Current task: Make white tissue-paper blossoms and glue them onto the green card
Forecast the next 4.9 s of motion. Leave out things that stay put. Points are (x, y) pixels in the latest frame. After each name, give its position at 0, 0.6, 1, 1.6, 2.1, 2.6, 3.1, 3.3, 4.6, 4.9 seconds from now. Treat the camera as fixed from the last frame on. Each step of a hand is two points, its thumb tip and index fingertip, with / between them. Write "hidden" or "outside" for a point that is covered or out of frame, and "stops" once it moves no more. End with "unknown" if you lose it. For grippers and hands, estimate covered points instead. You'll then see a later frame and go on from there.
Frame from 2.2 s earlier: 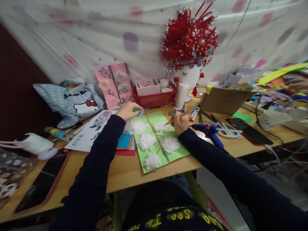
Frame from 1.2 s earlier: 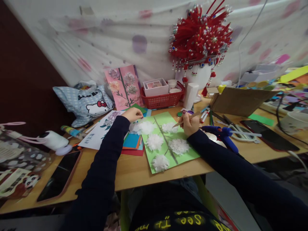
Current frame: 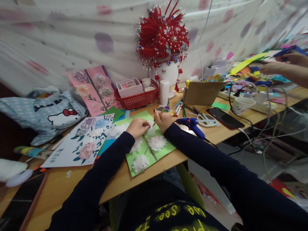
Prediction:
wooden pointed craft stick: (158, 117) (155, 121) (153, 122) (160, 116) (160, 116) (159, 118) (157, 119) (155, 119) (154, 120) (153, 121)
white tissue petal: (151, 130) (144, 128) (144, 128) hidden hidden hidden hidden hidden hidden hidden
white tissue petal: hidden hidden hidden hidden hidden (128, 125) (137, 121) (147, 126) stops
right hand: (154, 112)/(154, 121) (148, 119)/(151, 126) (146, 121)/(150, 126) (158, 109)/(156, 119) (157, 109)/(156, 119) (153, 112)/(153, 123) (151, 113)/(153, 123) (151, 113)/(153, 123) (148, 118)/(150, 126) (146, 120)/(149, 126)

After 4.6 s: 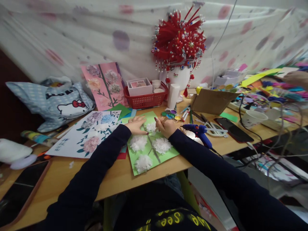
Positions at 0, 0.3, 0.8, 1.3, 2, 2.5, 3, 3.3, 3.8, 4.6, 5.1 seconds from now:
wooden pointed craft stick: (161, 123) (160, 123) (159, 123) (168, 118) (168, 119) (168, 119) (166, 120) (164, 120) (163, 121) (163, 121) (160, 123)
white tissue petal: hidden hidden hidden hidden hidden (117, 123) (127, 119) (133, 123) (155, 132) (151, 128) (151, 128)
left hand: (147, 133)/(147, 121) (149, 137)/(148, 125) (149, 137)/(149, 125) (137, 117)/(137, 113) (120, 125)/(115, 123) (113, 121)/(115, 122) (126, 116)/(125, 117) (140, 121)/(136, 122) (154, 132)/(154, 133) (141, 124)/(144, 123) (139, 127)/(142, 126)
right hand: (156, 120)/(157, 128) (154, 121)/(155, 128) (152, 122)/(155, 128) (167, 110)/(163, 121) (166, 111)/(162, 122) (166, 111)/(162, 122) (164, 112)/(161, 123) (160, 114)/(160, 125) (160, 114)/(160, 123) (158, 117)/(158, 125) (155, 120)/(157, 126)

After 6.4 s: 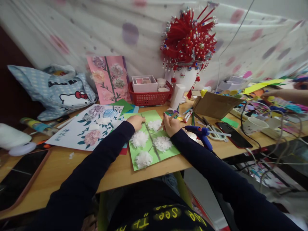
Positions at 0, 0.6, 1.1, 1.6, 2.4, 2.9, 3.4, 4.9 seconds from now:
wooden pointed craft stick: (167, 122) (165, 123) (167, 120) (165, 121) (173, 118) stops
left hand: (140, 125)/(145, 123) (140, 125)/(145, 123) (140, 125)/(145, 123) (139, 125)/(146, 122) (122, 108)/(125, 108) (120, 123)/(119, 120) (120, 123)/(119, 121) (117, 133)/(114, 130)
right hand: (165, 114)/(163, 125) (159, 121)/(159, 127) (163, 116)/(161, 125) (161, 117)/(160, 126) (173, 111)/(166, 121) stops

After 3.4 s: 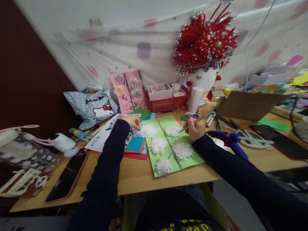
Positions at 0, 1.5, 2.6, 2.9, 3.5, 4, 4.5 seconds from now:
wooden pointed craft stick: (193, 124) (192, 123) (186, 124) (186, 124) (185, 124) (186, 124) (185, 128)
white tissue petal: hidden (138, 139) (166, 138) (170, 133) (179, 136) stops
left hand: (140, 130)/(138, 128) (137, 140)/(135, 137) (166, 138)/(162, 139) (169, 134)/(166, 134) (177, 135)/(175, 136) (178, 139)/(177, 140) (174, 135)/(174, 135)
right hand: (189, 117)/(185, 127) (189, 117)/(185, 128) (182, 119)/(181, 128) (182, 118)/(181, 128) (183, 117)/(181, 127) (185, 116)/(182, 126) (182, 123)/(181, 131)

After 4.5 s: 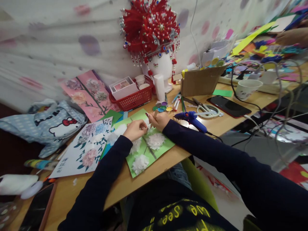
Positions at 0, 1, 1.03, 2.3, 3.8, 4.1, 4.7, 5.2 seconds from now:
wooden pointed craft stick: (153, 119) (150, 122) (150, 122) (156, 115) (157, 112) (157, 113) (154, 116) (153, 116)
white tissue petal: (149, 128) (142, 126) (142, 126) hidden hidden hidden hidden hidden
left hand: (145, 129)/(145, 129) (139, 135)/(141, 126) (139, 135)/(141, 126) (113, 118)/(115, 115) (150, 122)/(149, 122) (149, 121)/(148, 122) (144, 135)/(141, 124) (144, 135)/(142, 124)
right hand: (146, 115)/(150, 123) (141, 123)/(148, 126) (142, 121)/(148, 125) (148, 111)/(152, 121) (152, 107)/(154, 118) (151, 109)/(153, 119) (148, 113)/(151, 121) (146, 115)/(150, 123)

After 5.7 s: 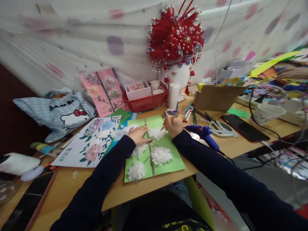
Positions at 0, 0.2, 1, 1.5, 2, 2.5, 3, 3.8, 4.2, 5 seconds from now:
white tissue petal: hidden hidden hidden hidden (117, 136) (116, 135) (113, 135) (113, 136) (113, 135) (134, 141)
left hand: (151, 141)/(150, 129) (152, 141)/(150, 130) (122, 132)/(123, 129) (120, 126)/(119, 127) (117, 135)/(119, 133) (115, 134)/(115, 132) (111, 136)/(110, 134) (111, 137)/(107, 139) (112, 137)/(108, 139) (135, 139)/(135, 139)
right hand: (165, 114)/(164, 125) (165, 115)/(163, 125) (162, 117)/(162, 129) (164, 118)/(163, 129) (163, 118)/(163, 129) (163, 118)/(163, 130) (162, 119)/(163, 130) (161, 119)/(162, 130) (162, 119)/(163, 130) (157, 121)/(160, 130)

